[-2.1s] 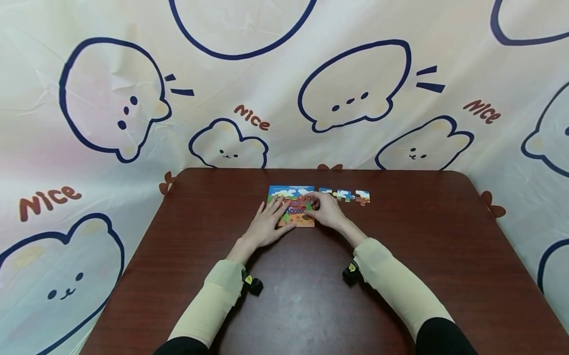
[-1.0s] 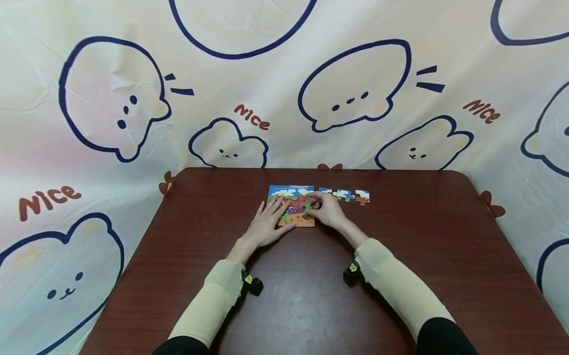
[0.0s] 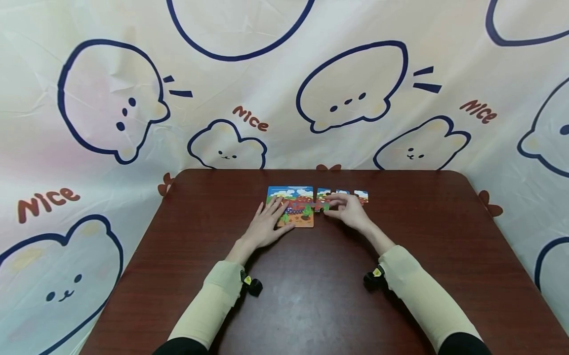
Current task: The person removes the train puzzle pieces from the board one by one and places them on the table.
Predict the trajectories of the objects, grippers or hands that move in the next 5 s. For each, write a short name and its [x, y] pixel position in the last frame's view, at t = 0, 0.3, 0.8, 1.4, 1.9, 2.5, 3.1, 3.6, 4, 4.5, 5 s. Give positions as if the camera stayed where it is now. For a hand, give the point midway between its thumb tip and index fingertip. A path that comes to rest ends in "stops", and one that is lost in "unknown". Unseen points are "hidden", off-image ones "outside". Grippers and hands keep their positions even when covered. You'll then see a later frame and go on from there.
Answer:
red puzzle piece with green edge: [321, 206] [330, 207] [348, 209] [358, 210] stops
right hand: [319, 204] [329, 206] [348, 206] [358, 210] [359, 211] [350, 202] [297, 203] [287, 208] stops

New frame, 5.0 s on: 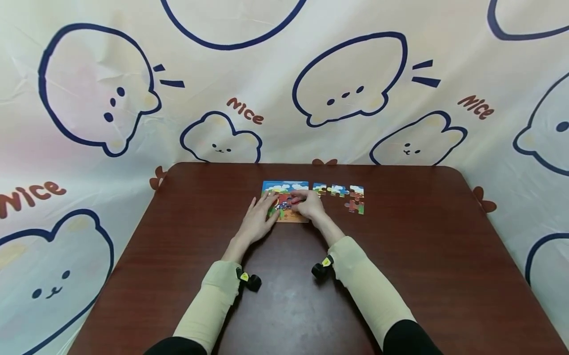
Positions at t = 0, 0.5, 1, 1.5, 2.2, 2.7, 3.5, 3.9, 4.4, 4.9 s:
red puzzle piece with purple train wheels: [285, 202] [285, 202] [285, 202] [284, 203] [286, 201] [307, 199] [335, 206] stops
right hand: [284, 200] [283, 199] [283, 198] [282, 198] [287, 198] [309, 195] [334, 204] stops

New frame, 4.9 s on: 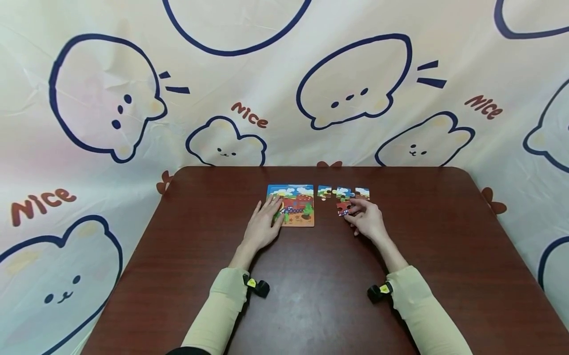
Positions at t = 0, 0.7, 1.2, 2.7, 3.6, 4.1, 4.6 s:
right hand: [341, 208] [341, 206] [328, 201] [277, 203] stops

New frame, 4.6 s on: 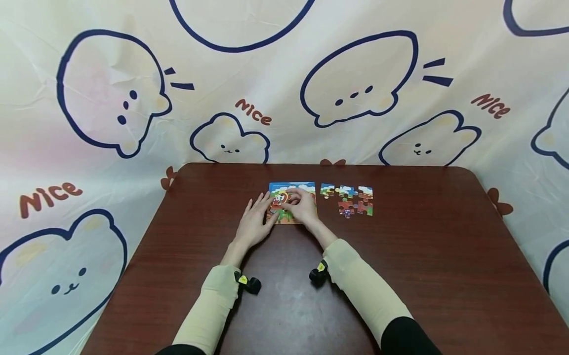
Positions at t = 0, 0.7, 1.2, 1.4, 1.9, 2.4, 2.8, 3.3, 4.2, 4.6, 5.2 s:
puzzle piece with train face: [281, 198] [301, 194] [322, 198] [325, 199] [326, 204] stops
right hand: [277, 198] [300, 193] [320, 197] [323, 198] [323, 203] [325, 204] [323, 205] [322, 201] [297, 214] stops

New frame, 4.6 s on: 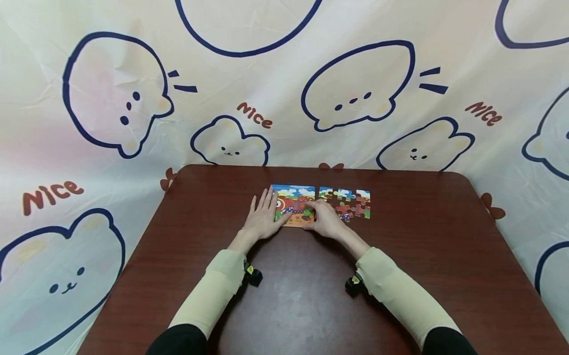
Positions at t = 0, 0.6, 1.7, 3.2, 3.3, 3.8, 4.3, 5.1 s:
orange corner puzzle piece with cactus: [307, 218] [306, 216] [307, 216] [342, 223] [345, 224] [361, 227] stops
right hand: [297, 214] [297, 215] [296, 213] [337, 222] [341, 222] [356, 225] [357, 227] [359, 221]

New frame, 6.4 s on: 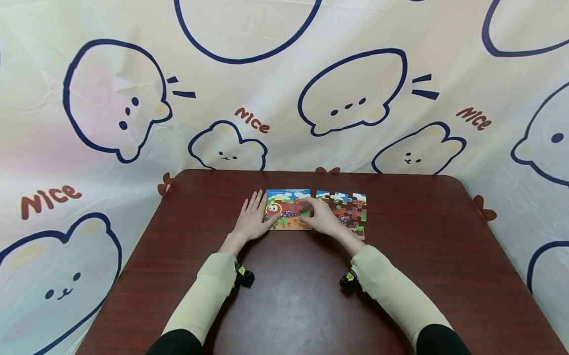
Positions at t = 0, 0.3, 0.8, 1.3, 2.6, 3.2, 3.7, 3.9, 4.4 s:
orange edge puzzle piece with small cactus: [288, 224] [288, 224] [288, 222] [287, 222] [297, 221] [317, 229] [335, 231] stops
right hand: [291, 209] [286, 211] [284, 215] [281, 218] [293, 218] [315, 227] [332, 230] stops

